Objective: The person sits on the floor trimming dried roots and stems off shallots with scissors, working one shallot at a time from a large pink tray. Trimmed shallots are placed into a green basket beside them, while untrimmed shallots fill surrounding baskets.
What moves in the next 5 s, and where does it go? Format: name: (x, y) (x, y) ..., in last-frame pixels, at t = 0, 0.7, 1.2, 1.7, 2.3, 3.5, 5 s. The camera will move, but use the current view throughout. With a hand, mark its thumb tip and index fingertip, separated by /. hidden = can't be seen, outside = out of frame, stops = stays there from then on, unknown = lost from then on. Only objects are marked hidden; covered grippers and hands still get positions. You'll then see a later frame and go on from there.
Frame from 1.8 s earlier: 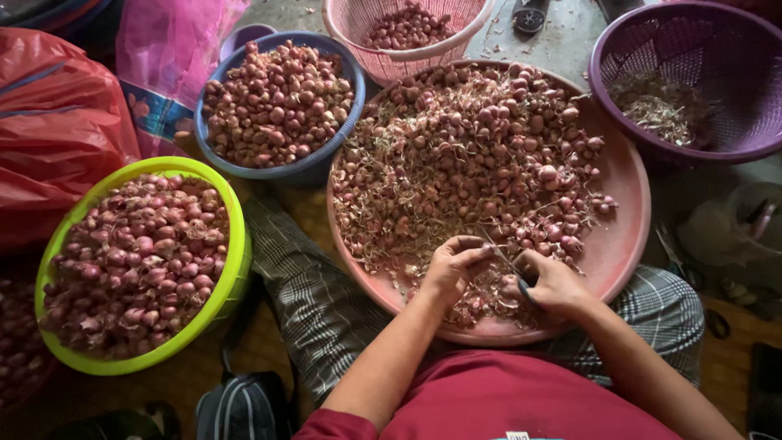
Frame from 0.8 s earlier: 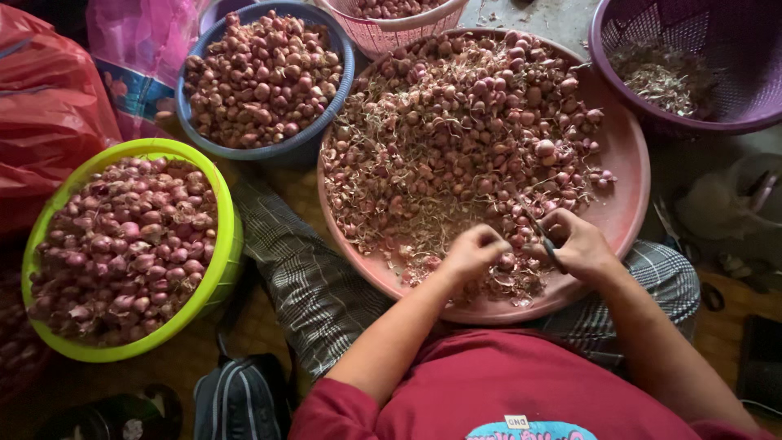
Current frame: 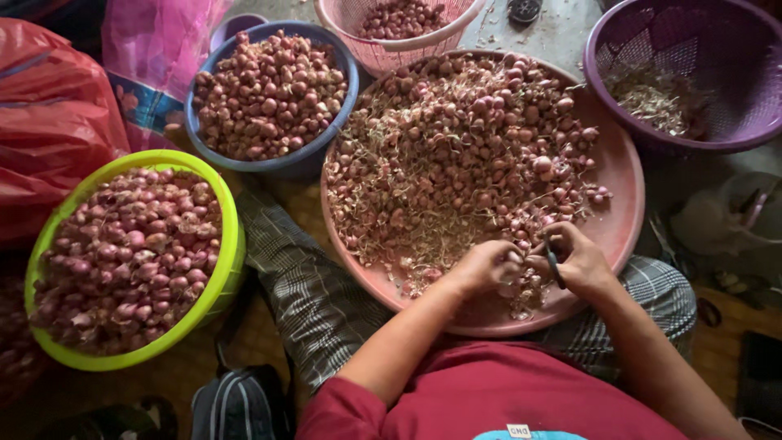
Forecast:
black-handled scissors: (550, 254) (518, 261) (536, 250) (514, 239) (530, 223) (538, 230) (509, 252)
small bunch of shallots: (513, 260) (489, 246) (461, 211) (466, 232) (482, 243) (448, 209) (473, 232)
left hand: (519, 267)/(522, 254) (495, 249)/(493, 244) (472, 210)/(462, 205) (472, 232)/(468, 224) (476, 236)/(471, 232) (454, 204)/(454, 204) (475, 233)/(476, 228)
right hand: (530, 262)/(539, 236) (512, 280)/(525, 262) (520, 265)/(535, 249) (497, 251)/(508, 223) (510, 232)/(523, 208) (517, 233)/(528, 215) (500, 265)/(508, 249)

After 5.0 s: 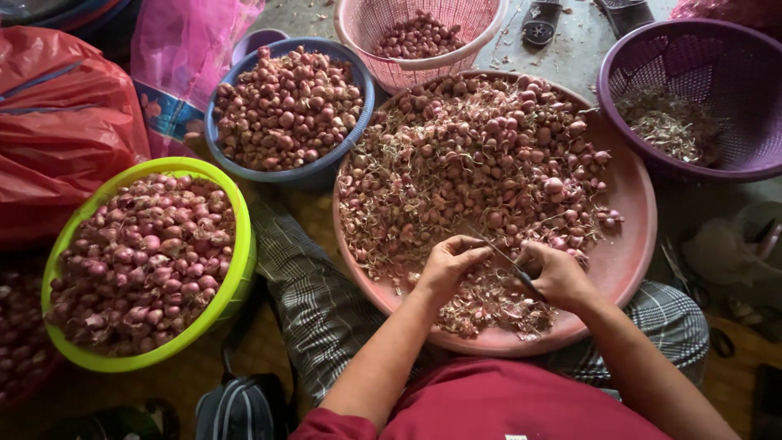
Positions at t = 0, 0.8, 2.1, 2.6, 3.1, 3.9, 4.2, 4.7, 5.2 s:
black-handled scissors: (517, 270) (518, 259) (532, 267) (554, 253) (517, 271) (515, 283) (529, 275) (520, 272) (506, 277)
small bunch of shallots: (481, 248) (486, 260) (455, 161) hidden hidden hidden hidden hidden hidden
handful of shallots: hidden hidden hidden hidden (480, 240) (475, 258) stops
left hand: (483, 250)/(484, 245) (482, 258)/(486, 248) (432, 141)/(453, 140) (499, 228)/(500, 222) (483, 246)/(475, 231) (484, 268)/(459, 244) (465, 260)/(462, 243) (463, 246)/(463, 237) (469, 255)/(469, 247)
right hand: (507, 283)/(516, 267) (499, 264)/(505, 238) (512, 272)/(519, 252) (531, 260)/(542, 241) (509, 288)/(516, 267) (503, 296)/(510, 284) (506, 282)/(514, 263) (505, 292)/(518, 266) (500, 293)/(509, 279)

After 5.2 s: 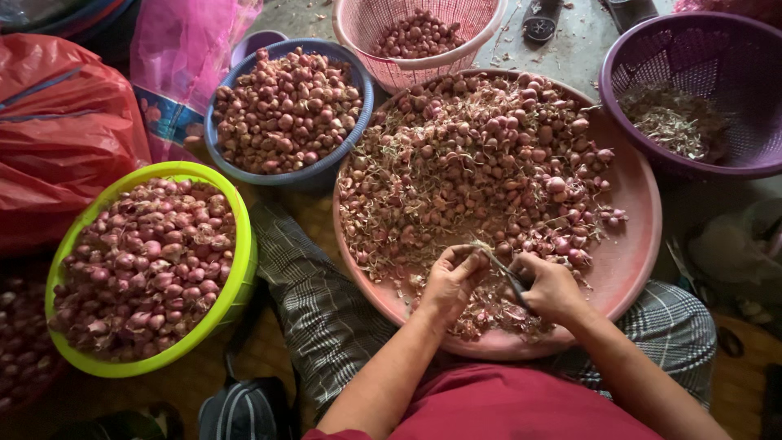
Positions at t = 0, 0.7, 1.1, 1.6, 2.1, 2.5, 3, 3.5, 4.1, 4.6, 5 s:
black-handled scissors: (510, 276) (551, 265) (529, 268) (539, 268) (522, 278) (529, 271) (517, 279) (521, 282) (535, 264) (518, 273) (533, 269)
handful of shallots: (474, 255) (489, 260) (497, 262) (480, 253) (482, 260) (475, 255) (480, 257) (482, 261) (484, 253) stops
left hand: (472, 255)/(472, 247) (507, 250)/(504, 244) (498, 264)/(498, 259) (482, 259)/(479, 244) (488, 261)/(481, 255) (477, 253)/(476, 246) (474, 251)/(471, 247) (480, 257)/(474, 249) (489, 229)/(483, 226) (488, 246)/(487, 237) (489, 249)/(489, 239)
right hand: (503, 293)/(513, 279) (535, 279)/(555, 257) (511, 269)/(520, 241) (524, 291)/(534, 268) (512, 297)/(523, 280) (515, 290)/(526, 269) (509, 301)/(518, 275) (512, 296)/(522, 284) (521, 280)/(535, 263) (510, 292)/(522, 273) (519, 284)/(531, 267)

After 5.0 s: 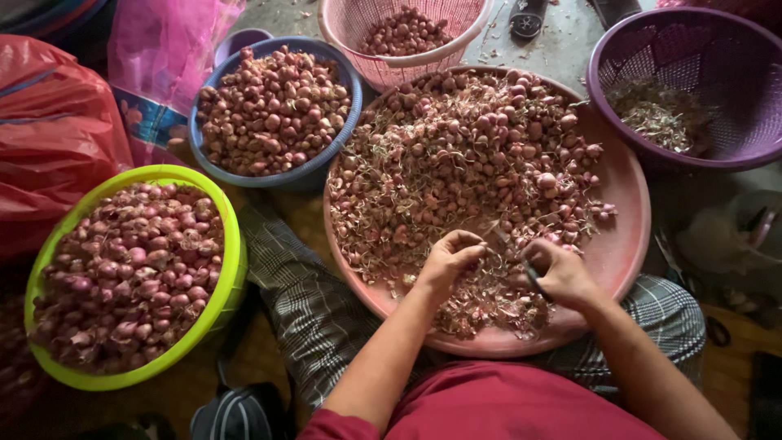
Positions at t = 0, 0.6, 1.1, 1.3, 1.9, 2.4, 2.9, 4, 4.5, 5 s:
black-handled scissors: (525, 265) (508, 266) (491, 223) (474, 220) (503, 223) (509, 233) (495, 239) (532, 234) (470, 197) (497, 237)
handful of shallots: (478, 249) (475, 249) (463, 260) (460, 258) (475, 244) (474, 250) (480, 249) (458, 260) (444, 257) (464, 252)
left hand: (481, 246)/(481, 237) (474, 245)/(469, 240) (463, 242)/(462, 240) (458, 245)/(460, 241) (476, 239)/(479, 237) (474, 244)/(475, 241) (478, 242)/(479, 239) (453, 239)/(457, 238) (442, 238)/(443, 238) (466, 246)/(469, 240)
right hand: (512, 280)/(523, 263) (501, 289)/(511, 271) (503, 239)/(502, 216) (493, 226)/(486, 211) (488, 237)/(493, 218) (489, 248)/(493, 222) (490, 246)/(497, 220) (514, 251)/(527, 230) (476, 211)/(480, 190) (478, 244)/(482, 215)

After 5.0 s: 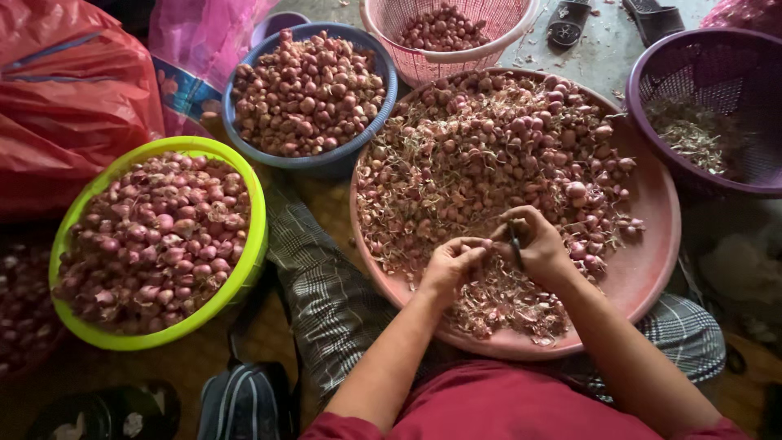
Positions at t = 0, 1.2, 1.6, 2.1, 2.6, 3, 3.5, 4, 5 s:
black-handled scissors: (514, 242) (578, 198) (517, 210) (502, 216) (534, 228) (516, 267) (514, 267) (511, 273) (528, 261)
left hand: (481, 248)/(485, 242) (471, 243)/(473, 254) (473, 248)/(476, 250) (473, 244)/(477, 241) (474, 243)/(475, 242) (489, 257)/(486, 250) (476, 246)/(473, 243) stops
right hand: (494, 247)/(501, 218) (585, 205)/(589, 189) (526, 225)/(526, 207) (502, 230)/(508, 208) (520, 256)/(537, 231) (514, 293)/(525, 280) (501, 294)/(516, 269) (500, 289)/(512, 279) (511, 277)/(517, 257)

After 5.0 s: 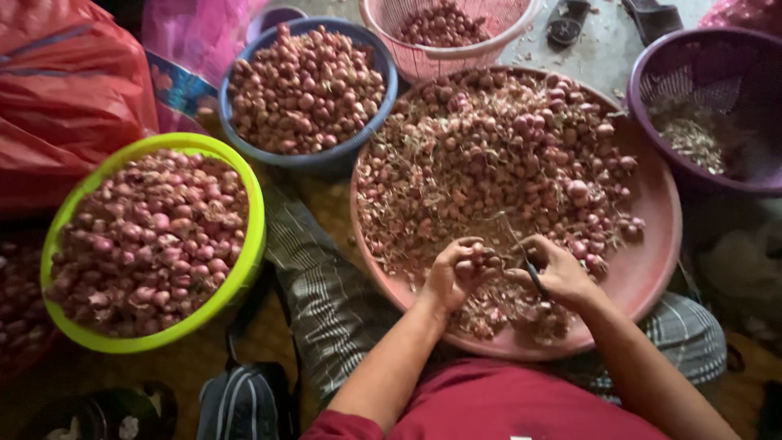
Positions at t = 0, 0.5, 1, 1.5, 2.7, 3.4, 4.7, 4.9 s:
black-handled scissors: (527, 260) (548, 264) (558, 187) (519, 249) (574, 241) (539, 247) (532, 276) (535, 245)
handful of shallots: (473, 263) (461, 34) hidden hidden hidden hidden hidden hidden
few shallots: hidden hidden hidden (499, 249) (485, 249) (497, 264) (487, 268) (477, 271)
left hand: (469, 249)/(476, 240) (450, 45)/(450, 48) (506, 258)/(504, 238) (504, 240)/(506, 236) (482, 250)/(486, 237) (501, 260)/(505, 255) (486, 261)/(483, 250) (477, 257)/(484, 249)
right hand: (510, 276)/(516, 256) (527, 261)/(546, 239) (563, 200)/(577, 172) (512, 257)/(522, 230) (546, 243)/(560, 211) (523, 265)/(534, 240) (519, 289)/(530, 273) (530, 267)/(541, 243)

